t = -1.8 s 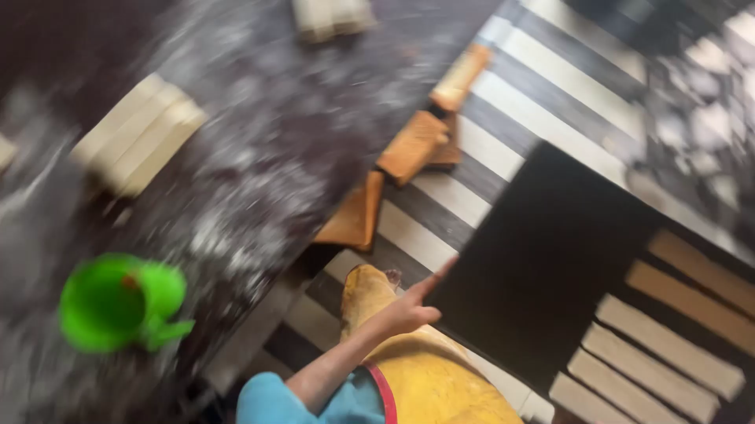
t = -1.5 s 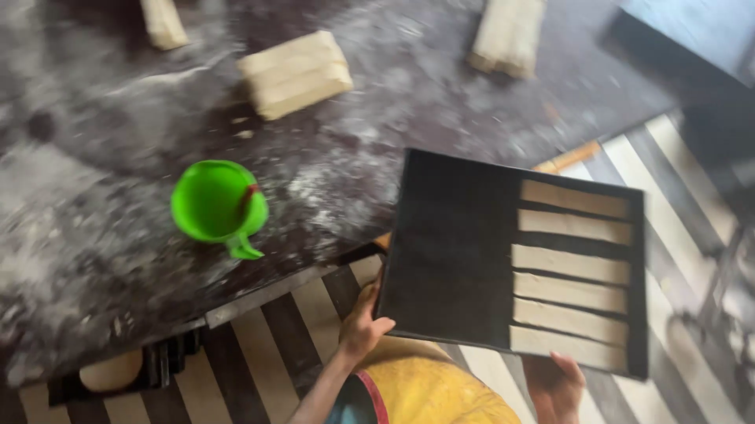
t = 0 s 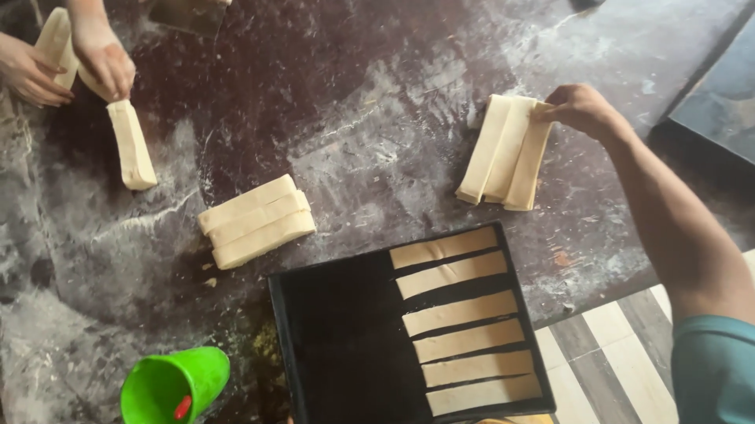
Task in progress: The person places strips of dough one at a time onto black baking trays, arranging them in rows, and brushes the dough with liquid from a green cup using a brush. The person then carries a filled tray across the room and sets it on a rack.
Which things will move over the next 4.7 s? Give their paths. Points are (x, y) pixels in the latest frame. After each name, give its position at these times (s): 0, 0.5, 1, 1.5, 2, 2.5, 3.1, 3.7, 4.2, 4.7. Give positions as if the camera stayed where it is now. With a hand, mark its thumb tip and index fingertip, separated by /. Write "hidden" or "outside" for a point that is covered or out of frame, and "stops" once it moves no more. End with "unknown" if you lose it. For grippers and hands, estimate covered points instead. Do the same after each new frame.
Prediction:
bunch of dough strips: (530, 159) (486, 163) (486, 163) (456, 247) (391, 422) outside outside (375, 412) (359, 397) (364, 380)
right hand: (537, 118)/(547, 108) (498, 120)/(505, 104) (495, 142)/(491, 130) (464, 244)/(448, 221) (411, 423)/(409, 404) outside/(401, 418) outside/(407, 414) outside/(389, 409) (389, 420)/(392, 398) (390, 388)/(395, 378)

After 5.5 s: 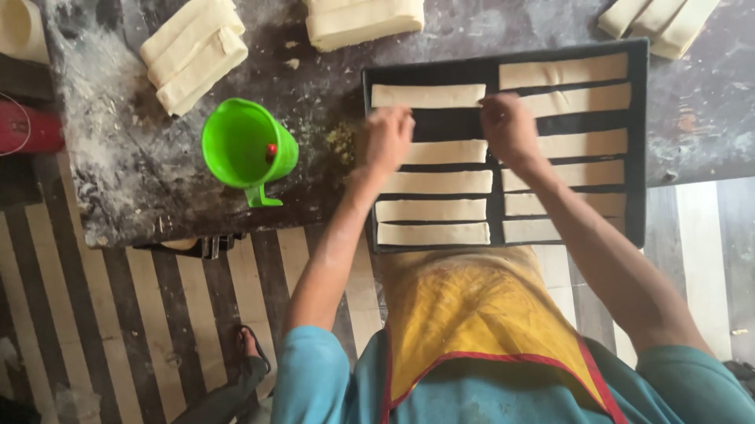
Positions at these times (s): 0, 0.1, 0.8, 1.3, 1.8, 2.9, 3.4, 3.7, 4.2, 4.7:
single dough strip: hidden (699, 22) (699, 22) outside outside (650, 0) (441, 129) (433, 128) (423, 129) (423, 129)
left hand: (408, 116)/(405, 104) (426, 132)/(423, 116) (437, 132)/(434, 111) (447, 139)/(441, 118) (447, 142)/(442, 117) (498, 103)/(492, 85) (405, 133)/(406, 122) (379, 131)/(387, 121) (325, 175)/(318, 160) (241, 180)/(226, 178)
right hand: (486, 108)/(481, 102) (477, 118)/(466, 111) outside outside outside outside (489, 107)/(490, 97) (459, 140)/(463, 113) (452, 163)/(452, 143) (377, 234)/(377, 221)

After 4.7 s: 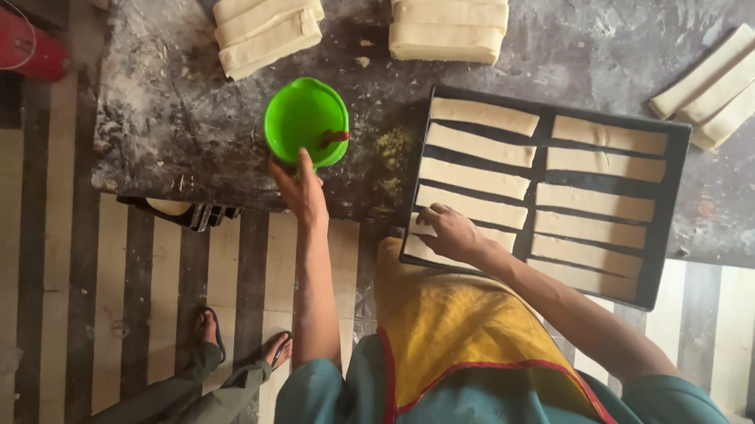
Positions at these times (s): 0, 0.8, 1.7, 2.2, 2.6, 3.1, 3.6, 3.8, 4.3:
green plastic cup: (306, 124) (367, 145) (370, 163) (376, 158) stops
red-handled pastry brush: (334, 138) (391, 165) (657, 143) (706, 185) (605, 212) (692, 253) (654, 277) (572, 273) (667, 269)
left hand: (304, 152)/(279, 146) (357, 173)/(333, 160) (346, 216)/(344, 211) (423, 216)/(413, 224) stops
right hand: (421, 237)/(422, 224) (398, 182)/(406, 149) (683, 155)/(667, 157) (713, 192)/(698, 192) (663, 222)/(654, 220) (684, 256)/(673, 253) (655, 283)/(640, 280) (638, 286)/(629, 279) (678, 280)/(670, 276)

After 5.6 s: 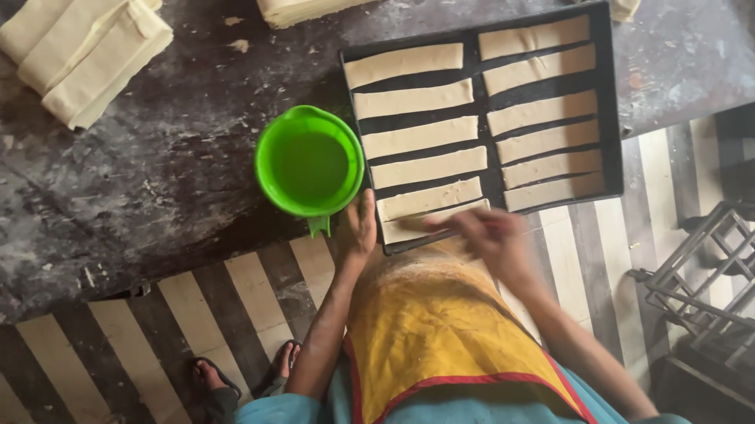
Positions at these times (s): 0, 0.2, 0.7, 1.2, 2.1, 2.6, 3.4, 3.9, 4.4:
black baking tray: (486, 125) (488, 125) (483, 130) (488, 131) (491, 136) (491, 132) (498, 125) (495, 119) (527, 117)
red-handled pastry brush: (434, 225) (459, 226) (449, 169) (440, 119) (483, 93) (509, 68) (536, 123) (547, 161) (397, 124)
left hand: (367, 190)/(371, 196) (369, 192)/(372, 195) (368, 192)/(373, 196) (368, 192)/(370, 190) (370, 192)/(375, 189) (368, 186)/(373, 187) (367, 180)/(370, 198) (367, 178)/(373, 190) (376, 167)/(376, 161)
right hand: (461, 217)/(451, 220) (457, 222)/(451, 221) (467, 162)/(457, 167) (444, 114)/(434, 118) (526, 92)/(510, 99) (534, 68)/(522, 75) (570, 134)/(557, 133) (587, 169)/(573, 169) (470, 133)/(452, 127)

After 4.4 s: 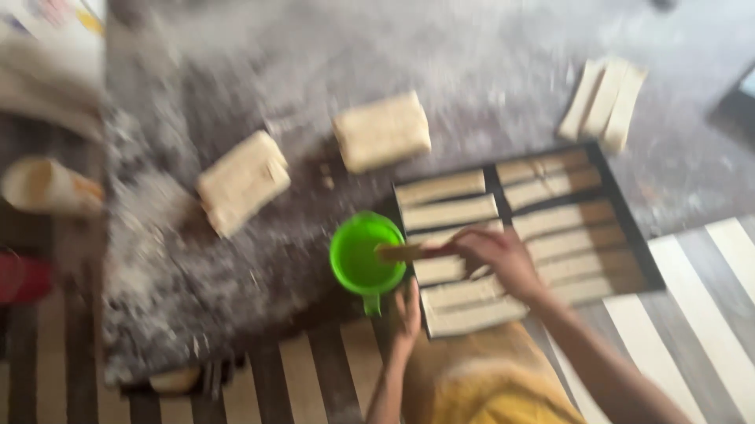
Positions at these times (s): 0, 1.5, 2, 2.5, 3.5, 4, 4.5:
black baking tray: (519, 236) (576, 295) outside outside outside hidden hidden
red-handled pastry brush: (422, 251) (296, 261) stops
left hand: (411, 283)/(413, 283) (443, 296)/(448, 273) unknown
right hand: (470, 245)/(458, 244) (663, 406)/(669, 400) outside outside outside unknown

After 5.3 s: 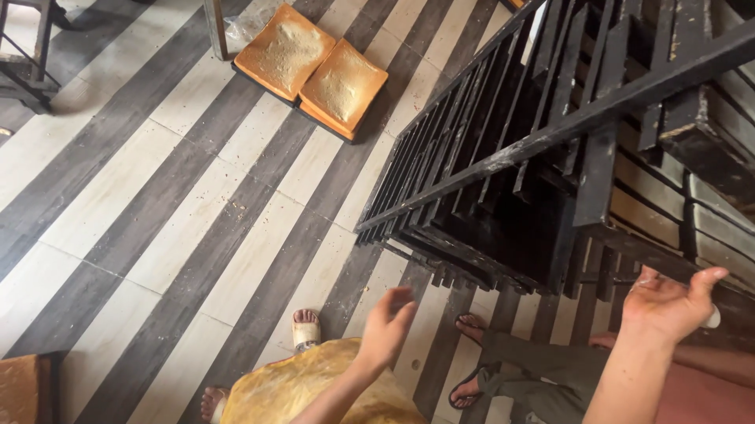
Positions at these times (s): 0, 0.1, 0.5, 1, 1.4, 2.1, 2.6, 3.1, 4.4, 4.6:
black baking tray: (678, 206) (673, 195) (670, 193) (664, 201) hidden hidden hidden hidden hidden hidden
black baking tray: hidden hidden hidden hidden (544, 212) (511, 212) (452, 246) outside outside outside
left hand: (412, 304)/(410, 290) (398, 303)/(396, 291) (428, 241)/(427, 227) (539, 51)/(534, 47) (319, 281)/(315, 285) (268, 380)/(261, 379) (257, 404)/(249, 402) outside outside outside
right hand: (725, 272)/(693, 253) (724, 256)/(694, 238) (702, 250)/(684, 238) (694, 261)/(665, 250) (528, 240)/(537, 231) (470, 259)/(478, 255) (460, 299)/(465, 278) (267, 416)/(250, 410) outside outside

